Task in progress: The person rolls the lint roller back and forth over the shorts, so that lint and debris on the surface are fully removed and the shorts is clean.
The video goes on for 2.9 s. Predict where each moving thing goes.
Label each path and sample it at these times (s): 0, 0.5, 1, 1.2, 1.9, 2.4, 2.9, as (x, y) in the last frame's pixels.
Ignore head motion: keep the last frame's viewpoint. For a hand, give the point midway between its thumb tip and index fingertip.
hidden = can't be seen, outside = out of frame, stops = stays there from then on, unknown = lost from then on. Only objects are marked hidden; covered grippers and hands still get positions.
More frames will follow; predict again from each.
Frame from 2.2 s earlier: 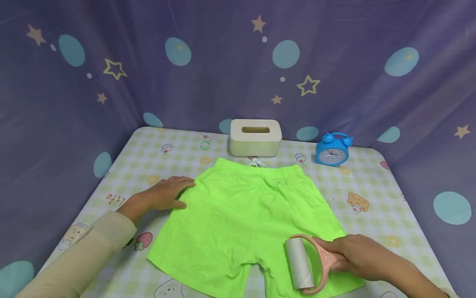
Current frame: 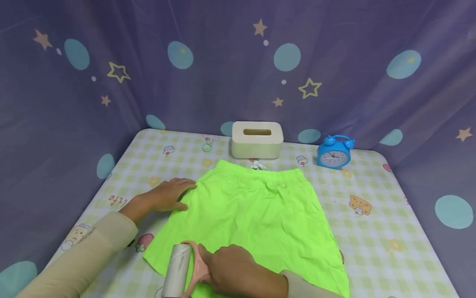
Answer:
pink-handled lint roller: (186, 271) (155, 267) (159, 266) (165, 265) (252, 204) (312, 182) (340, 182)
right hand: (192, 264) (161, 261) (166, 259) (175, 257) (262, 204) (319, 186) (346, 188)

